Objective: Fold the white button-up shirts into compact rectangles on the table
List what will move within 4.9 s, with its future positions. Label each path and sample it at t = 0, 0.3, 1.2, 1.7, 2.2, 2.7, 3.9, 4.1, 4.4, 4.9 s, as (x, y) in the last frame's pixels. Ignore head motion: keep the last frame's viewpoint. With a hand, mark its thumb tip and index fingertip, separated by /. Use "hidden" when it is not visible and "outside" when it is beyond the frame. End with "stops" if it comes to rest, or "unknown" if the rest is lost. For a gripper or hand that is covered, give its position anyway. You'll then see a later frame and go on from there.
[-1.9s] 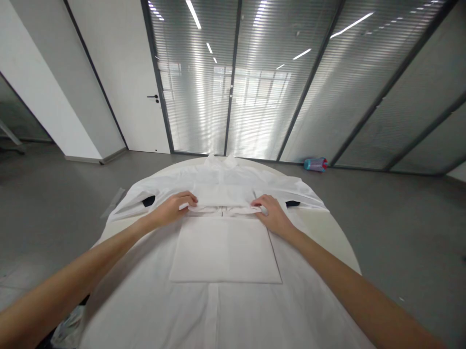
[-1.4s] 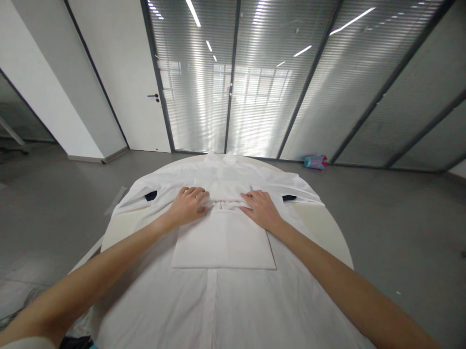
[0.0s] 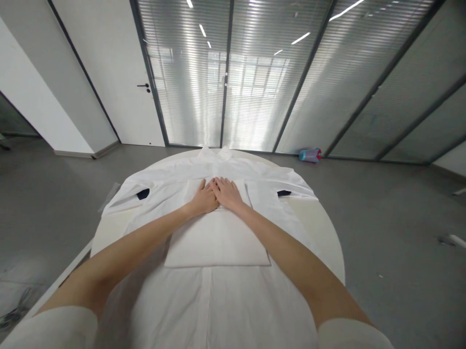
folded white shirt: (217, 223) (217, 223) (217, 223) (217, 223) (212, 202) stops
left hand: (220, 197)/(225, 184) (219, 197)/(220, 183) (208, 183)/(206, 172) (206, 182)/(206, 171) (199, 177)/(195, 170) (192, 188)/(193, 170) (182, 192)/(175, 190) (185, 192)/(176, 192) (189, 180)/(183, 174) (193, 171)/(191, 164)
right hand: (211, 182)/(215, 177) (218, 190)/(224, 181) unknown

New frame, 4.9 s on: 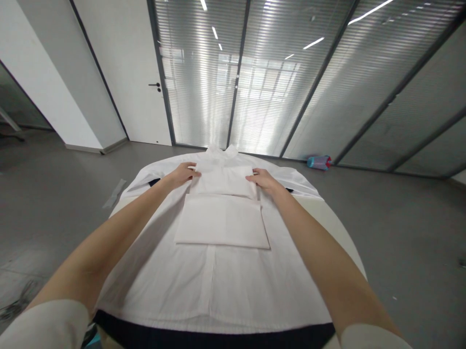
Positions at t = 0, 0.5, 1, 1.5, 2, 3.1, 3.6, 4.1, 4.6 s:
folded white shirt: (223, 207) (222, 206) (222, 221) (221, 222) (222, 225) stops
left hand: (203, 176)/(201, 168) (204, 195)/(204, 180) (197, 208)/(199, 200) (193, 210)/(196, 214) (213, 201)/(216, 199) (228, 244)/(226, 207) (231, 239)/(225, 198) (201, 213)/(195, 199) (194, 220)/(196, 209)
right hand: (246, 179)/(246, 173) (243, 196)/(247, 182) (253, 211)/(249, 208) (256, 210)/(243, 204) (228, 195)/(225, 193) (221, 220)/(229, 199) (220, 208)/(220, 198) (240, 207)/(241, 205) (253, 213)/(250, 204)

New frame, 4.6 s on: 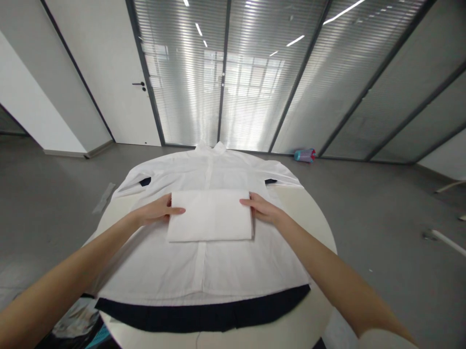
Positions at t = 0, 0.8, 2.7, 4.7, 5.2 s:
folded white shirt: (211, 215) (323, 223) (298, 210) stops
white button-up shirt: (202, 248) (202, 248) (202, 248) (201, 208) (202, 207)
left hand: (186, 212)/(188, 203) (219, 207)/(218, 192) unknown
right hand: (239, 202)/(237, 195) (341, 241)/(352, 241) unknown

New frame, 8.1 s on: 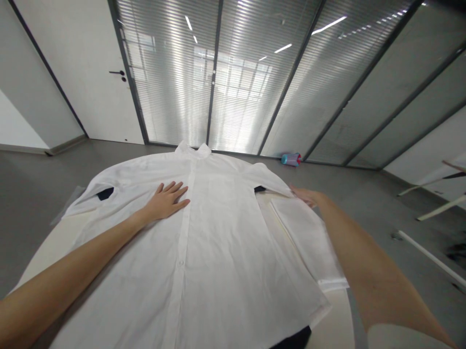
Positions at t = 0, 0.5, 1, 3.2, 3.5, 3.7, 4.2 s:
white button-up shirt: (186, 229) (186, 230) (185, 230) (184, 237) stops
left hand: (188, 201)/(188, 188) (188, 201)/(188, 188) (186, 190)/(186, 183) (119, 212)/(111, 197) (117, 214)/(112, 202) (114, 215)/(110, 201) (116, 218)/(119, 211)
right hand: (288, 186)/(290, 194) (299, 193)/(285, 206) (265, 149)/(279, 142) (221, 180)/(229, 174) (221, 177)/(233, 172) (221, 171)/(231, 165) (222, 166)/(227, 163)

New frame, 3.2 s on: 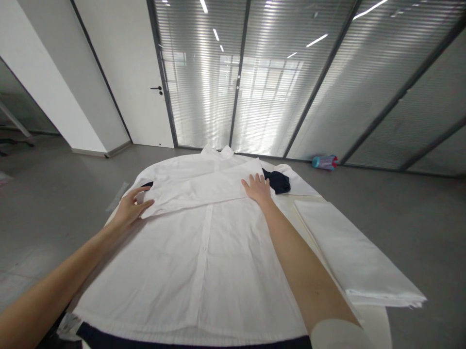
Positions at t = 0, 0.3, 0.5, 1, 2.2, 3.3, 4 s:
white button-up shirt: (207, 229) (207, 231) (208, 231) (207, 229) (209, 231) (206, 238) (206, 238)
left hand: (157, 201)/(152, 189) (156, 203)/(152, 193) (155, 203)/(152, 192) (156, 206)/(157, 201) (187, 214)/(189, 198) (168, 204)/(172, 203) (163, 196)/(163, 194)
right hand: (242, 180)/(250, 175) (242, 177)/(255, 173) (243, 172)/(253, 166) (244, 167)/(249, 164) (233, 182)/(238, 175) (195, 216)/(193, 216) (184, 217)/(186, 219)

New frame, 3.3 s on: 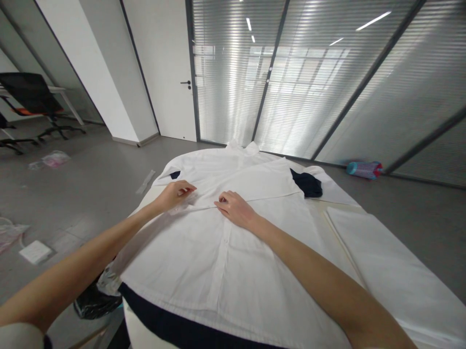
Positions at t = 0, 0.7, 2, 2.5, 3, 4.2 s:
left hand: (195, 193)/(197, 193) (189, 185)/(189, 184) (192, 200)/(193, 201) (192, 200)/(193, 196) (194, 197)/(202, 194) (208, 201)/(210, 187)
right hand: (218, 208)/(215, 208) (208, 208)/(209, 210) (211, 192)/(210, 194) (219, 193)/(217, 185) (220, 186)/(218, 188) (217, 186)/(218, 179)

